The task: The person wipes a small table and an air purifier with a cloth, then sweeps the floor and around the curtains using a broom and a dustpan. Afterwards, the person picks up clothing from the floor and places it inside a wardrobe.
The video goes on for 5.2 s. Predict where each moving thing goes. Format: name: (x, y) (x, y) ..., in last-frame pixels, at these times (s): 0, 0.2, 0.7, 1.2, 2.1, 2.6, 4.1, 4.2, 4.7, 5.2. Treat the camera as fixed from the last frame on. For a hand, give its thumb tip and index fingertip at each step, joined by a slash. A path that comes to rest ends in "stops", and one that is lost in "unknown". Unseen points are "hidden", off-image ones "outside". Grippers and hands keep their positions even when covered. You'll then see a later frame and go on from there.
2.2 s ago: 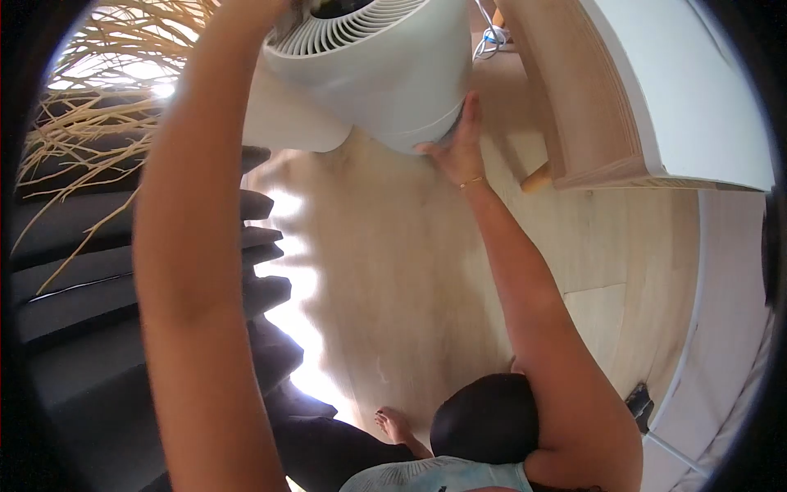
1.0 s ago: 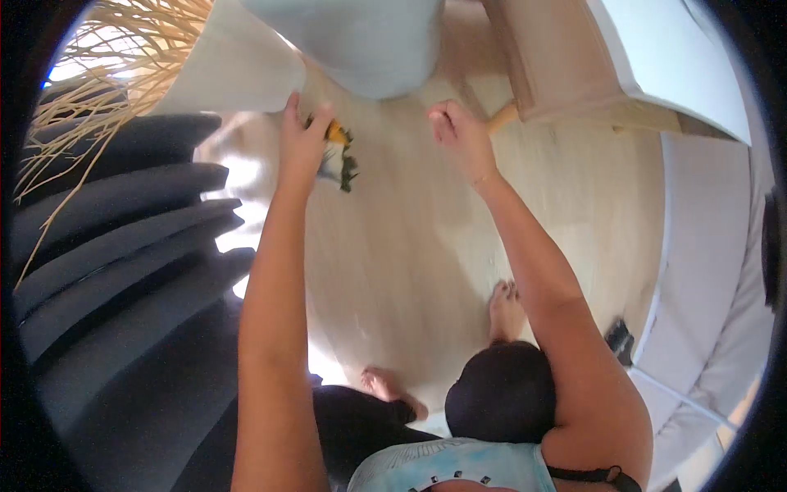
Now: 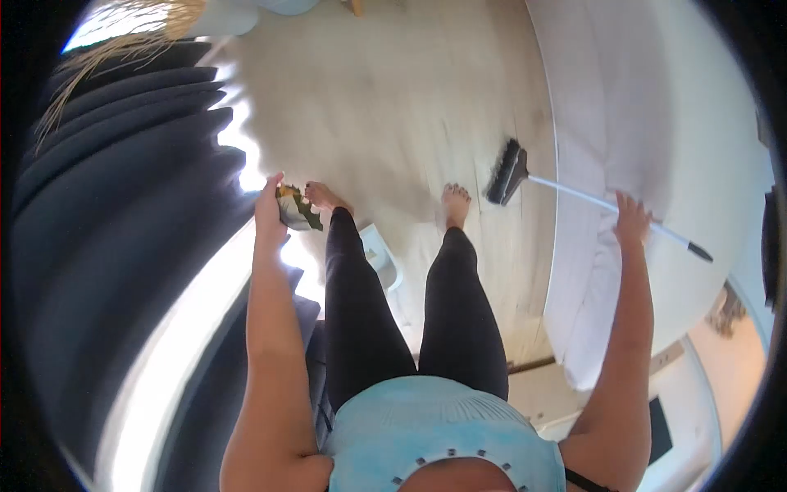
small potted artificial plant: (296, 209) (309, 249) (335, 340) (354, 395) (357, 395) (353, 397) (333, 380) (328, 379) stops
broom with white handle and black head: (590, 199) (588, 204) (556, 130) (491, 232) (434, 298) (420, 102) (341, 200) (304, 134) (227, 95) (294, 180)
white long-handled dustpan: (379, 258) (379, 258) (379, 258) (365, 299) (350, 323) (339, 321) (302, 284) (296, 281) (292, 275) (290, 284)
left hand: (270, 178)/(283, 175) (266, 243)/(287, 230) (331, 341)/(321, 347) (367, 370)/(365, 382) (353, 370)/(354, 378) (345, 372)/(350, 378) (320, 352)/(329, 357) (318, 354)/(325, 356) stops
right hand: (617, 216)/(619, 187) (626, 220)/(621, 206) (601, 191)/(595, 171) (497, 293)/(504, 272) (446, 353)/(451, 334) (417, 166)/(424, 161) (349, 250)/(341, 226) (296, 197)/(294, 181) (219, 135)/(222, 128) (294, 215)/(281, 198)

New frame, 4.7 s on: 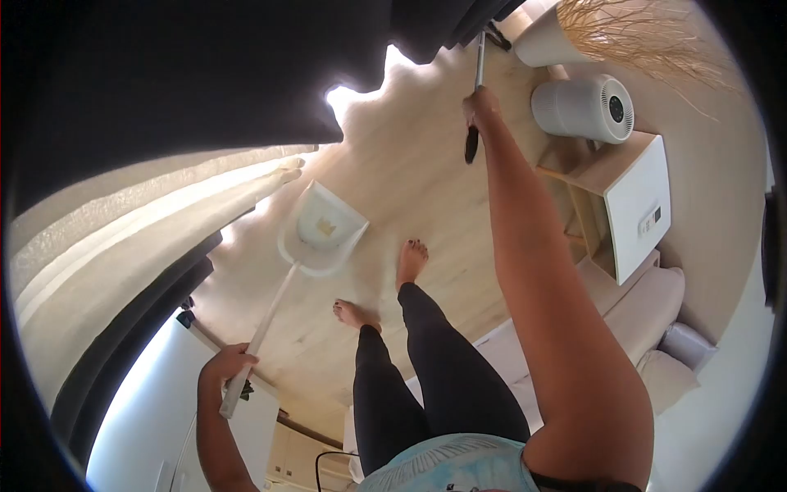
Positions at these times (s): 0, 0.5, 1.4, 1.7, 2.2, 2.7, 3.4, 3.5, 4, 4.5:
small potted artificial plant: (245, 389) (246, 388) (262, 422) (258, 427) (254, 428) (270, 429) (270, 420) (273, 422) (289, 433) (287, 431)
broom with white handle and black head: (480, 76) (402, 195) (369, 318) (387, 310) (324, 258) (285, 330) (335, 345) (359, 307) (317, 309) (307, 360)
white long-handled dustpan: (309, 248) (305, 256) (292, 316) (279, 320) (267, 338) (264, 340) (269, 343) (273, 343) (285, 364) (283, 367)
left hand: (256, 357)/(257, 355) (254, 354)/(256, 353) (265, 394)/(265, 396) (259, 401)/(260, 403) (249, 406)/(251, 410) (263, 416)/(247, 400) (255, 406)/(252, 400) (257, 409)/(254, 403) (265, 424)/(265, 420) (266, 422)/(268, 419)
right hand: (464, 99)/(469, 100) (420, 248)/(425, 218) (404, 367)/(406, 342) (405, 353)/(412, 328) (328, 279)/(336, 263) (311, 357)/(305, 337) (372, 384)/(365, 362) (383, 343)/(382, 318) (330, 327)/(333, 311) (334, 380)/(323, 361)

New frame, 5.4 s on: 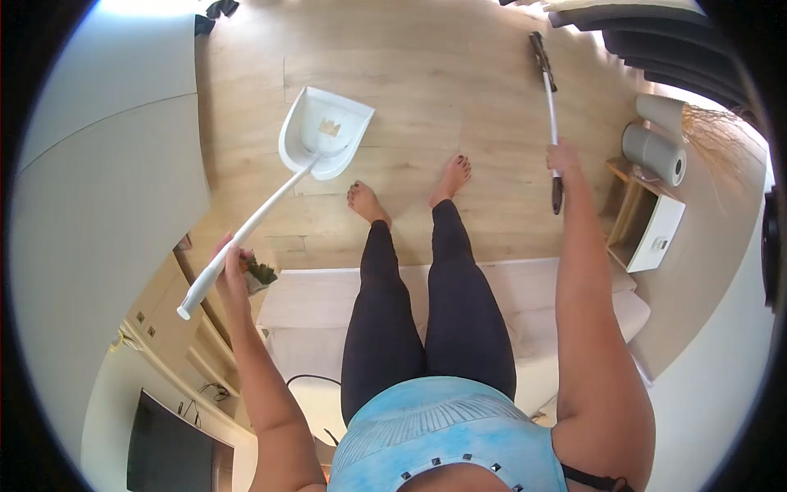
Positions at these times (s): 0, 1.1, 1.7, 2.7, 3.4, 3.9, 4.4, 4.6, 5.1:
small potted artificial plant: (257, 276) (231, 337) (234, 341) (235, 334) (236, 330) (236, 334) (237, 338) (234, 351) (224, 366)
broom with white handle and black head: (552, 117) (351, 178) (361, 187) (449, 145) (429, 198) (345, 268) (339, 264) (340, 253) (280, 247)
white long-handled dustpan: (316, 153) (263, 218) (262, 224) (269, 215) (269, 215) (266, 224) (267, 226) (262, 234) (244, 265)
left hand: (233, 242)/(232, 233) (209, 314)/(206, 307) (216, 325)/(214, 316) (220, 316)/(219, 305) (220, 314)/(218, 304) (218, 318)/(217, 307) (220, 323)/(217, 313) (217, 336)/(213, 327) (210, 354)/(206, 346)
right hand: (544, 143)/(546, 136) (375, 222)/(382, 197) (415, 265)/(420, 228) (465, 202)/(474, 176) (445, 258)/(455, 228) (380, 319)/(382, 291) (381, 317)/(382, 287) (363, 304)/(368, 275) (312, 294)/(313, 267)

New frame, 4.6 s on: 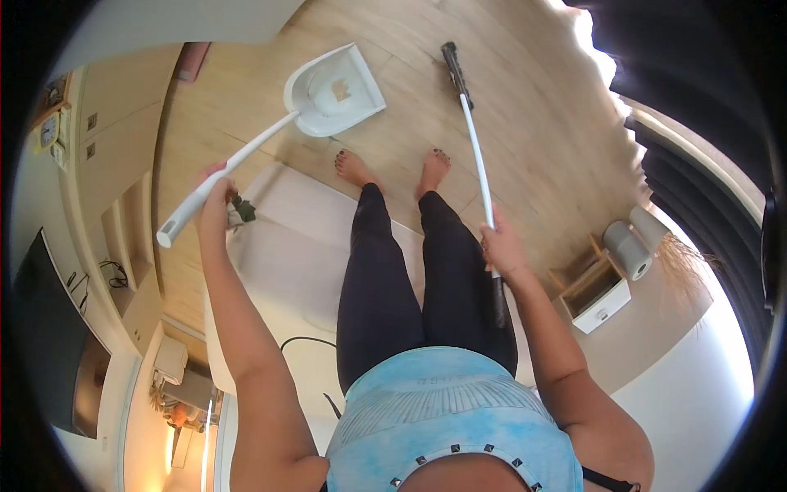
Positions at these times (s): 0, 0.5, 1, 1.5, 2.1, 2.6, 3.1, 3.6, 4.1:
small potted artificial plant: (239, 212) (200, 235) (198, 244) (272, 247) (376, 197) (362, 223) (328, 236) (312, 195) (336, 161)
broom with white handle and black head: (480, 166) (448, 121) (379, 145) (608, 128) (561, 39) (434, 93) outside (442, 53) outside
white long-handled dustpan: (314, 105) (258, 128) stops
left hand: (228, 175)/(227, 159) (174, 206)/(173, 192) (174, 210)/(174, 204) (282, 171)/(285, 178) (409, 99)/(406, 106) (367, 142)/(365, 147) (314, 167)/(316, 171) (308, 112)/(310, 120) (354, 56)/(348, 70)
right hand: (478, 226)/(487, 202) (446, 185)/(457, 159) (401, 196)/(408, 165) (601, 128)/(601, 131) (568, 45)/(577, 41) (500, 112)/(492, 85) (520, 2)/outside (519, 41)/(502, 35) unknown

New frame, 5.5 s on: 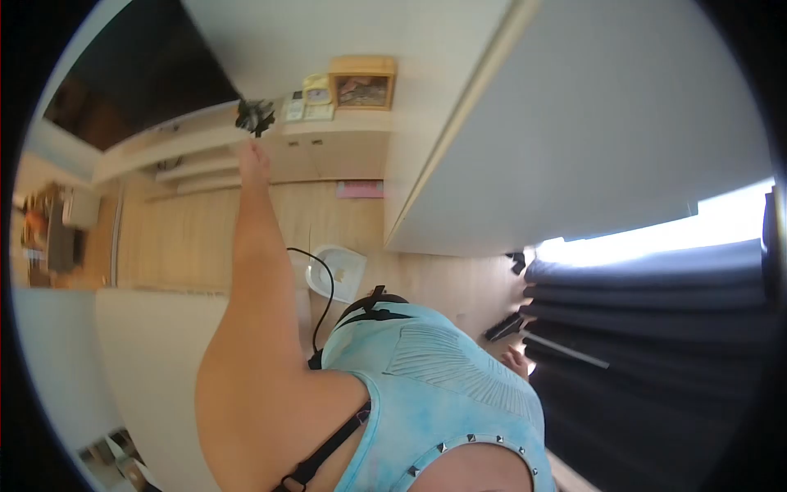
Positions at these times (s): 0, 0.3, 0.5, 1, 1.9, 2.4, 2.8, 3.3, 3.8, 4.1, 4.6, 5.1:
black sock: (518, 261) (518, 261) (518, 261) (518, 261) (518, 261) (503, 278) (523, 285) (541, 281) (528, 303) (538, 301) (577, 295) (605, 303)
white wardrobe door: (676, 148) (676, 148) (676, 148) (676, 148) (676, 148) (676, 148) (676, 148) (622, 230) (628, 276) (661, 306) (699, 293) (699, 293)
left hand: (249, 138)/(254, 142) (373, 220)/(370, 223) (412, 255)/(407, 256) (500, 293)/(491, 294) unknown
right hand: (507, 351)/(507, 343) (481, 412)/(478, 418) (489, 382)/(489, 380) (544, 309)/(541, 309) (516, 267)/(518, 265) (505, 283)/(501, 281) (568, 255)/(568, 251) (614, 236)/(623, 233) (626, 296)/(631, 288) (642, 334)/(645, 327) (594, 334)/(586, 334) (622, 294)/(619, 291)

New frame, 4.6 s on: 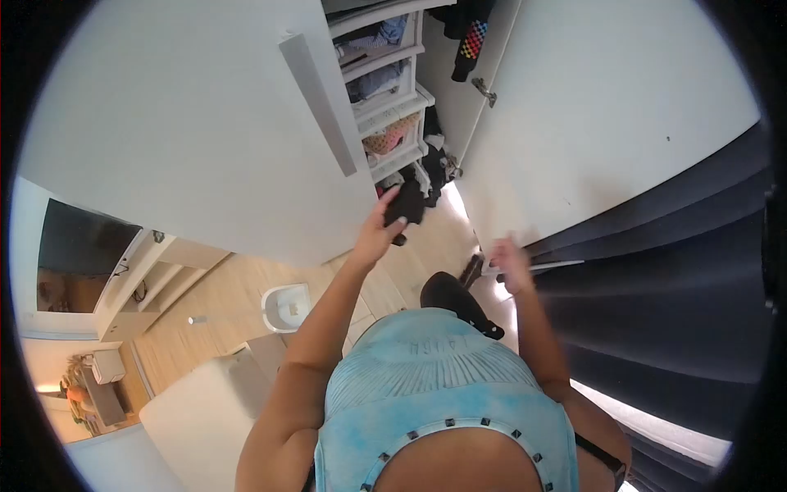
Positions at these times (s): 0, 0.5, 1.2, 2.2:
black sock: (405, 207) (483, 187) (483, 147) hidden
white wardrobe door: (203, 135) (203, 135) (182, 114) (287, 154)
left hand: (406, 219)/(398, 187) (317, 124)/(292, 121) (339, 123)/(323, 130) (335, 126)/(330, 138)
right hand: (506, 234)/(497, 240) (493, 160)/(489, 160) (476, 147)/(481, 144) (470, 183)/(472, 187)

